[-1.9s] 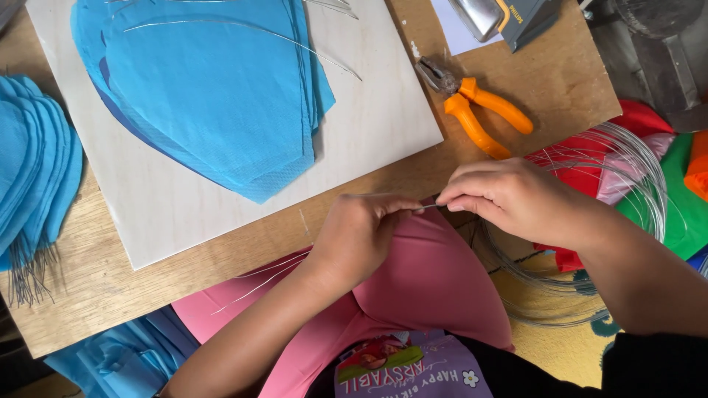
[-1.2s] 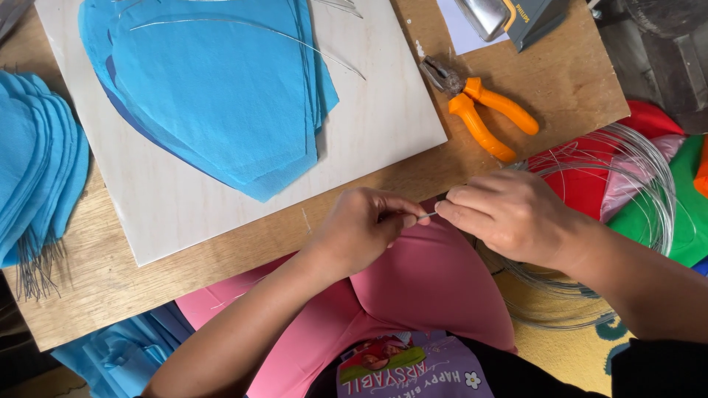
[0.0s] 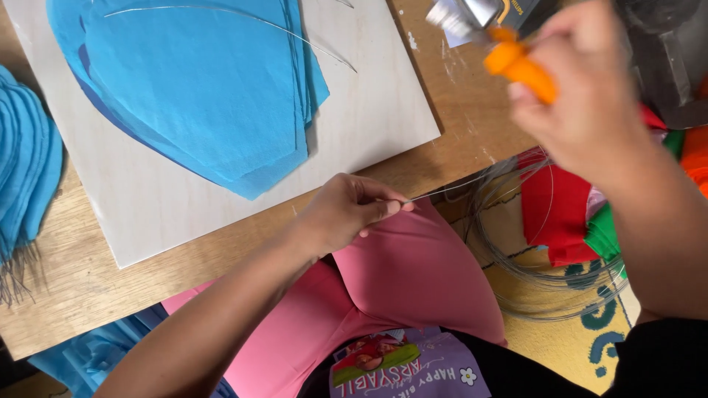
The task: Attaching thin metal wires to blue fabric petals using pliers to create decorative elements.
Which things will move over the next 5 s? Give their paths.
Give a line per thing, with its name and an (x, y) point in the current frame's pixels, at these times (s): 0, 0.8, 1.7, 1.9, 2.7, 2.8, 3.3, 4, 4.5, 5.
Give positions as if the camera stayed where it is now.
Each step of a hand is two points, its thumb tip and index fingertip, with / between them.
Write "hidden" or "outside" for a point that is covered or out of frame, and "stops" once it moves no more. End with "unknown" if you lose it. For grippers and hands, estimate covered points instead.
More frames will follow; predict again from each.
orange-handled pliers: (507, 55) (479, 244) (475, 254) (472, 250) (460, 228) (458, 226) (472, 224) stops
thin metal wire piece: (310, 241) hidden (308, 257) (304, 258) hidden hidden hidden hidden hidden hidden
left hand: (398, 205)/(412, 211) (403, 200)/(423, 201) (400, 216)/(426, 199) (404, 211)/(427, 203) (418, 207)/(435, 205) (419, 209)/(434, 204) (423, 205)/(444, 206) (431, 203)/(455, 210) (428, 204)/(453, 210) (436, 205)/(456, 208)
right hand: (524, 90)/(542, 74) (481, 263)/(491, 281) (479, 274)/(484, 298) (476, 271)/(516, 288) (460, 247)/(453, 253) (454, 243)/(451, 257) (473, 240)/(467, 233) (474, 243)/(471, 250) (478, 242)/(471, 241) (468, 238)/(456, 231)

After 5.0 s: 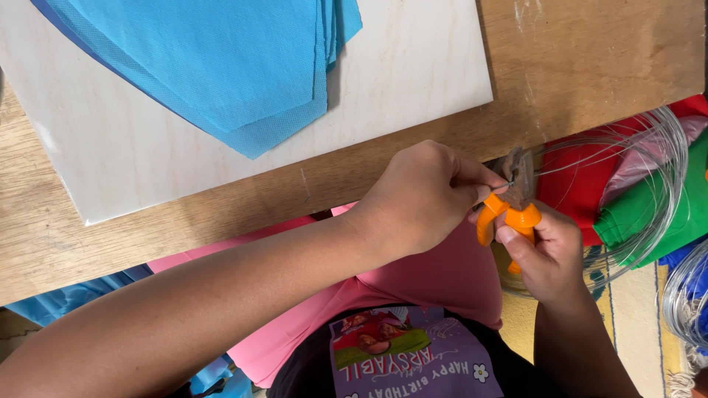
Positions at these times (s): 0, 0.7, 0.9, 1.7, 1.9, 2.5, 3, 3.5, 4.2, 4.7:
orange-handled pliers: (510, 211) (515, 208) (518, 212) (521, 215) (524, 214) (523, 215) (529, 222) (530, 222) (526, 221) (523, 203)
left hand: (481, 189)/(503, 194) (487, 192)/(508, 201) (494, 194)/(511, 205) (490, 202)/(517, 210) (482, 203)/(516, 216) (489, 206)/(522, 209) (492, 215)/(526, 220) (491, 215)/(531, 221) (491, 208)/(522, 209) (486, 220)/(517, 197)
right hand: (502, 227)/(487, 216) (505, 223)/(500, 204) (508, 223)/(501, 207) (510, 229)/(509, 213) (511, 229)/(505, 217) (509, 231)/(501, 225) (515, 242)/(509, 237) (515, 242)/(510, 238) (497, 224)/(497, 239) (490, 211)/(498, 221)

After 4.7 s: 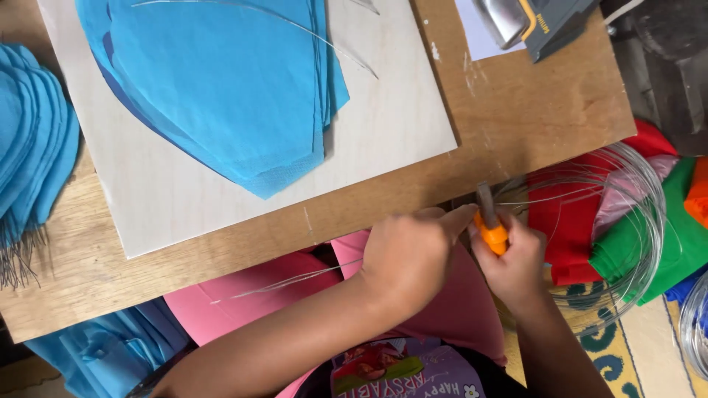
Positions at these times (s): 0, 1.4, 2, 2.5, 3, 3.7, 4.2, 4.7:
orange-handled pliers: (492, 230) (466, 267) (505, 95) (493, 114) stops
thin metal wire piece: (341, 266) (283, 133) (283, 133) (283, 133) (283, 133) (283, 133) (283, 133) (275, 110)
thin metal wire piece: (341, 265) (293, 108) (293, 108) (293, 108) (293, 108) (293, 108) (293, 108) (279, 104)
left hand: (454, 240)/(477, 221) (458, 235)/(439, 248) (371, 227)/(374, 230) (373, 180)/(382, 186) (391, 208)/(398, 217) (344, 221)/(342, 224) (293, 205)/(290, 199) (280, 99)/(289, 98)
right hand: (469, 240)/(478, 250) (453, 280)/(455, 248) (495, 113)/(519, 73) (464, 177)/(445, 168) (430, 250)/(424, 260) (419, 254)/(414, 253) unknown

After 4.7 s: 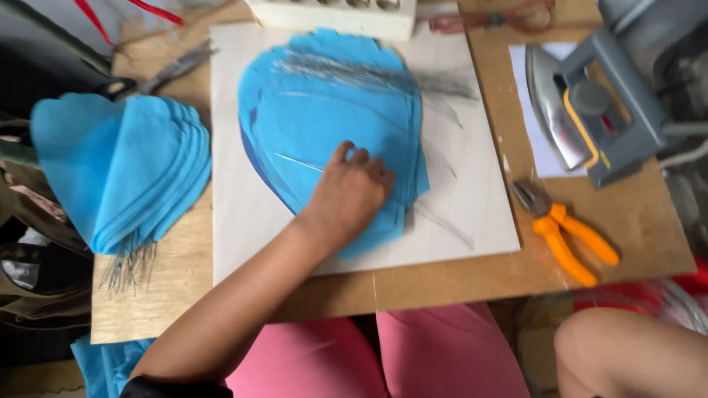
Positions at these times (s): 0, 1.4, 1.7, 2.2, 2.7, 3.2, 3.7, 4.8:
bundle of cut metal wires: (371, 77) outside (486, 32) (354, 129) (339, 142) (296, 121) (367, 147) (347, 156)
thin metal wire piece: (371, 190) (317, 168) (290, 139) hidden hidden hidden hidden hidden
thin metal wire piece: (374, 186) (321, 164) (289, 133) hidden hidden hidden hidden hidden
left hand: (374, 182)/(381, 181) (314, 180)/(312, 180) (297, 118)/(294, 118) (334, 96)/(357, 99) (321, 110)/(331, 105) (262, 86)/(267, 80) (374, 135)/(387, 126) (354, 116)/(365, 123)

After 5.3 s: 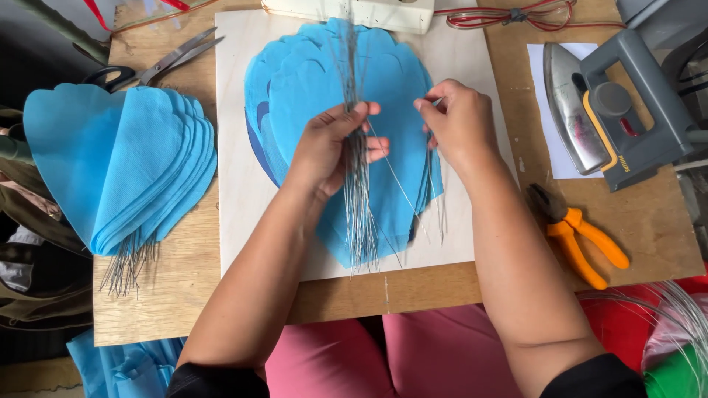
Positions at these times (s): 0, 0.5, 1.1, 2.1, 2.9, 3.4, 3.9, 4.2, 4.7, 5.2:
left hand: (367, 103)/(378, 110) (383, 120)/(389, 118) (349, 112)/(365, 90) (387, 125)/(388, 126) (380, 121)/(382, 120) (381, 117)/(377, 116) (378, 114)/(374, 113) (386, 120)/(379, 117) (374, 120)/(369, 109) (385, 130)/(385, 120)
right hand: (421, 103)/(426, 101) (383, 139)/(385, 141) (434, 118)/(435, 125) (398, 128)/(397, 133) (381, 145)/(387, 146) (393, 146)/(391, 147) (410, 113)/(427, 100) (375, 147)/(381, 136) (429, 101)/(438, 101) (391, 114)/(393, 118)

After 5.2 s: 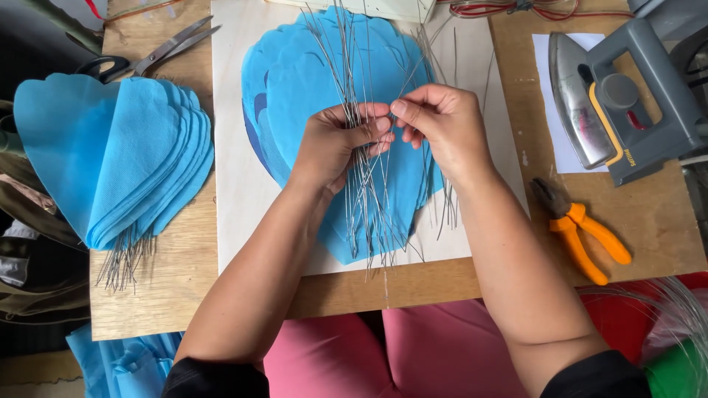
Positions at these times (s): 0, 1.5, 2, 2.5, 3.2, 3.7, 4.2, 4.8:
bundle of cut metal wires: (358, 138) (364, 145) (372, 145) (384, 145) (386, 147) (383, 145) (376, 139) (375, 140)
left hand: (385, 122)/(385, 112) (385, 114)/(397, 126) (384, 140)/(398, 135) (399, 138)/(394, 127) (404, 137)/(398, 135) (391, 128)/(392, 127) (381, 118)/(383, 113) (384, 111)/(382, 109)
right hand: (391, 106)/(393, 110) (479, 60)/(467, 75) (413, 94)/(418, 93) (407, 107)/(406, 108) (405, 115)/(403, 115) (433, 85)/(436, 94) (507, 63)/(506, 51) (382, 147)/(384, 145)

